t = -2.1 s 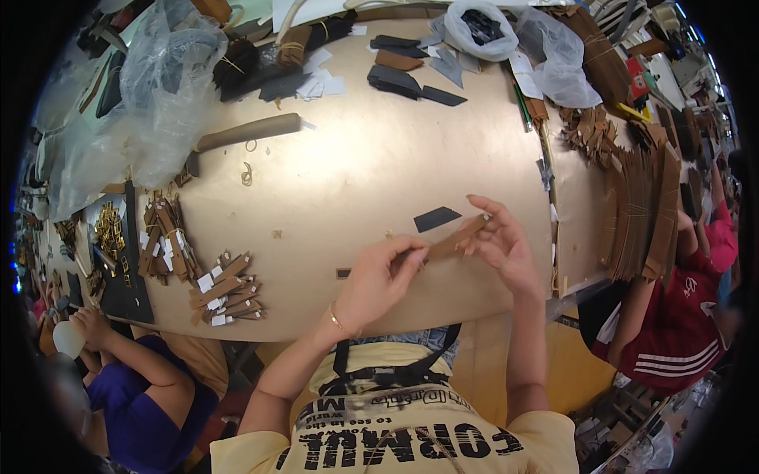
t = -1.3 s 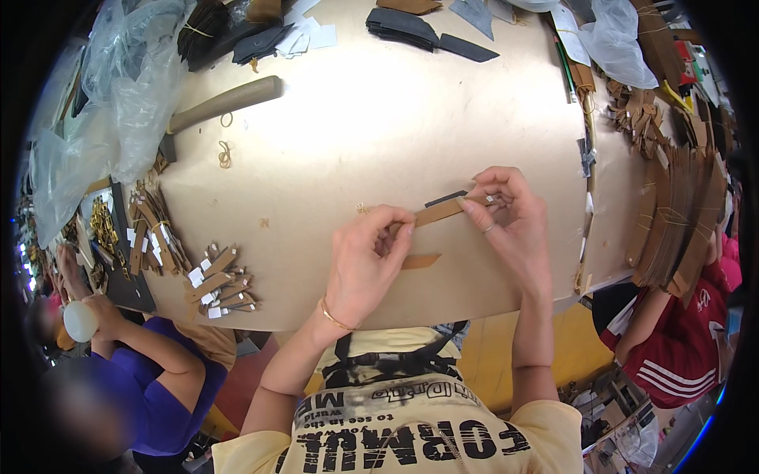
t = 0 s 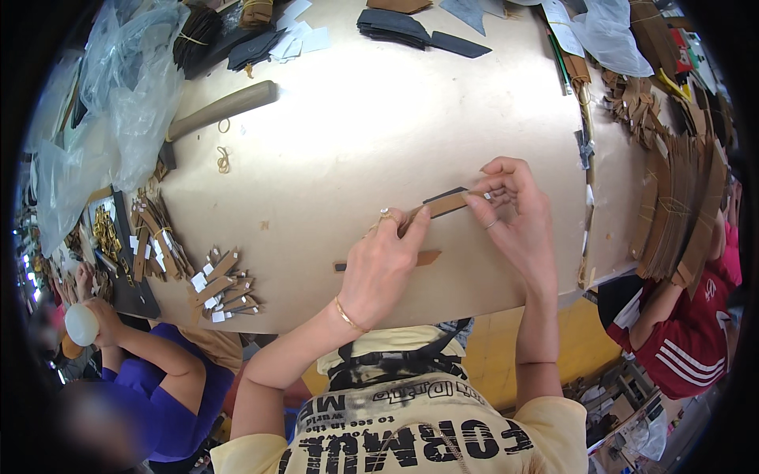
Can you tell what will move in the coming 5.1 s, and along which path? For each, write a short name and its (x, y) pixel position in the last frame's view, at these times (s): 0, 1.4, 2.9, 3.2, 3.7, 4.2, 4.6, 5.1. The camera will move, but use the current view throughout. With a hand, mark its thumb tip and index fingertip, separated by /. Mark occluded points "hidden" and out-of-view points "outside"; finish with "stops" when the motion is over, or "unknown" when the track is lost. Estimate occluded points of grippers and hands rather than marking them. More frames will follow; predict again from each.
brown leather strap: (444, 206) (446, 198) (450, 198) (451, 196) (451, 193) (441, 201) (446, 203) (414, 224)
small white paper piece: hidden hidden (410, 168) (437, 208) (429, 202) (419, 199) (435, 198) hidden
left hand: (407, 239)/(425, 209) (409, 233)/(421, 205) (378, 174)/(391, 166) (408, 218)/(424, 209) (401, 220)/(416, 207) (396, 228)/(407, 214) (436, 217)/(430, 198) (409, 218)/(408, 205)
right hand: (471, 194)/(485, 169) (442, 239)/(441, 204) (455, 194)/(458, 185) (453, 192)/(457, 183) (450, 196)/(455, 185) (425, 241)/(431, 220) (468, 192)/(475, 164) (466, 208)/(477, 192)

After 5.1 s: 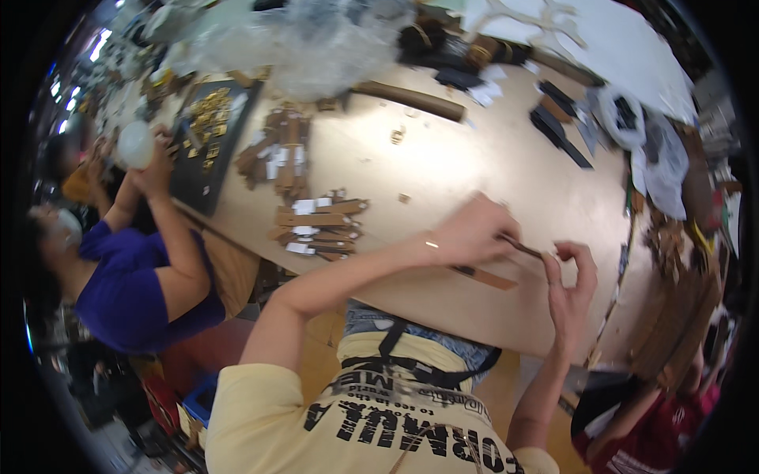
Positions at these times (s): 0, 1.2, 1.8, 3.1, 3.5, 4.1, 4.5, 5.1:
brown leather strap: (522, 248) (319, 208) stops
brown leather strap: (484, 276) (508, 238) (506, 240) (513, 256) (505, 267) (496, 265) (493, 257) (495, 257)
black angled patch: hidden hidden (580, 146) (530, 228) (528, 237) (560, 196) stops
left hand: (505, 251)/(506, 243) (480, 248)/(489, 232) (470, 239)/(484, 232) (486, 242)/(493, 244) (483, 256)/(490, 259) (468, 256)/(475, 259) (469, 251)/(472, 252) (468, 251)/(475, 251)
right hand: (544, 260)/(555, 252) (569, 162)/(574, 159) (585, 154)/(585, 152) (540, 251)/(536, 225) (536, 253)/(543, 232) (574, 166)/(575, 158) (545, 96)/(553, 94) (548, 100)/(558, 98)

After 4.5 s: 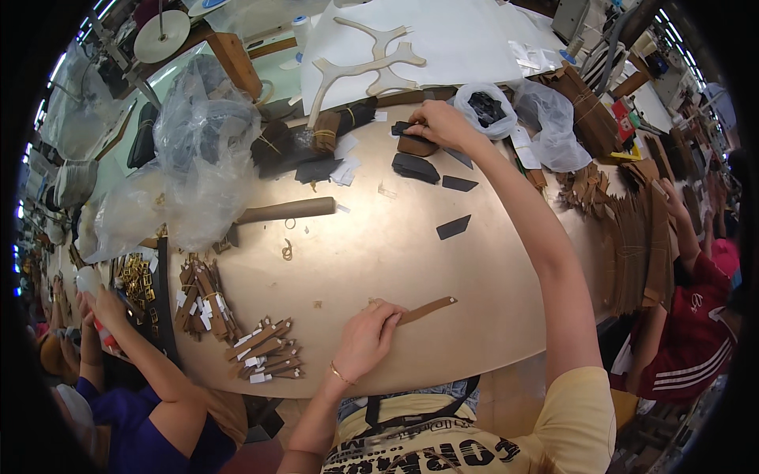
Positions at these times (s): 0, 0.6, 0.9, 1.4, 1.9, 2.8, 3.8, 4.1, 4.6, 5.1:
brown leather strap: (417, 313) (419, 312) (419, 312) (418, 311) (418, 311) (419, 310) (469, 360) (470, 339) (462, 313) (458, 313)
black angled patch: hidden hidden hidden (418, 120) (418, 147) hidden (457, 305) stops
left hand: (396, 316)/(400, 314) (395, 316)/(402, 312) (397, 316)/(403, 311) (396, 315)/(401, 311) (394, 314)/(402, 309) (398, 313)/(404, 309) (435, 357)/(444, 352) (445, 347)/(448, 338) (441, 342)/(442, 338) (437, 348)/(449, 330)
right hand: (407, 132)/(415, 125) (411, 134)/(420, 126) (416, 133)/(418, 124) (426, 123)/(418, 119) (426, 142)/(416, 136) (419, 170)/(422, 158) (474, 302)/(465, 284) (492, 332)/(484, 304) (472, 303)/(472, 270) (469, 303)/(470, 273)

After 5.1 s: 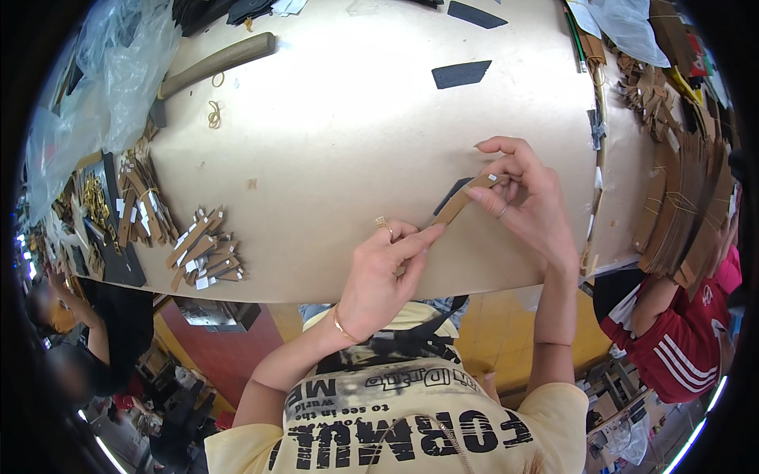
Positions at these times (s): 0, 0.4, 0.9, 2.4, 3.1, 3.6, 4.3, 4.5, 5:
brown leather strap: (455, 205) (454, 205) (453, 206) (452, 206) (450, 206) (398, 214) (387, 202) stops
black angled patch: (452, 194) (452, 194) (452, 194) (452, 194) (445, 201) (396, 210) stops
left hand: (419, 250)/(438, 227) (417, 255)/(440, 226) (414, 255)/(438, 227) (421, 262)/(439, 225) (419, 254)/(442, 225) (350, 240)/(375, 222) (379, 261)/(415, 234) (382, 261)/(416, 233) (385, 263)/(415, 233)
right hand: (472, 194)/(480, 150) (470, 195)/(478, 150) (471, 194)/(478, 150) (477, 175)/(492, 137) (474, 214)/(463, 181) (452, 241)/(458, 213) (434, 233)/(451, 228) (433, 230)/(448, 229) (436, 230)/(461, 216)

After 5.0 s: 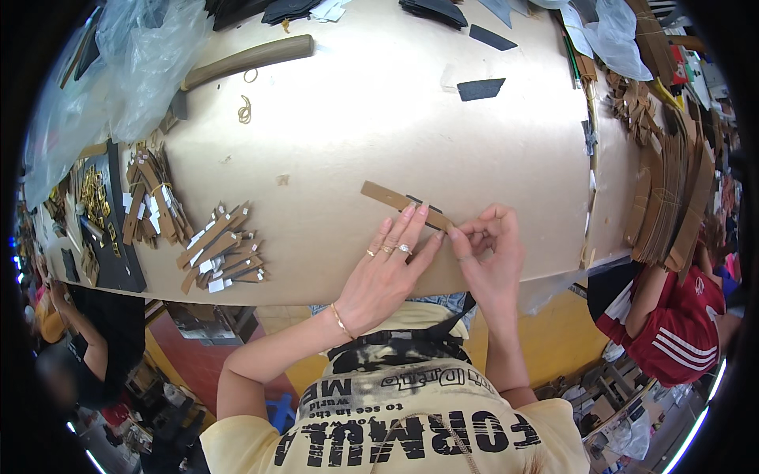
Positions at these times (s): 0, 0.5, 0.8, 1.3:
left hand: (405, 264)/(434, 233) (403, 262)/(432, 231) (381, 206)/(380, 180) (390, 230)/(383, 199)
right hand: (455, 230)/(477, 216) (451, 239)/(448, 220) (463, 231)/(441, 212) (409, 234)/(407, 210)

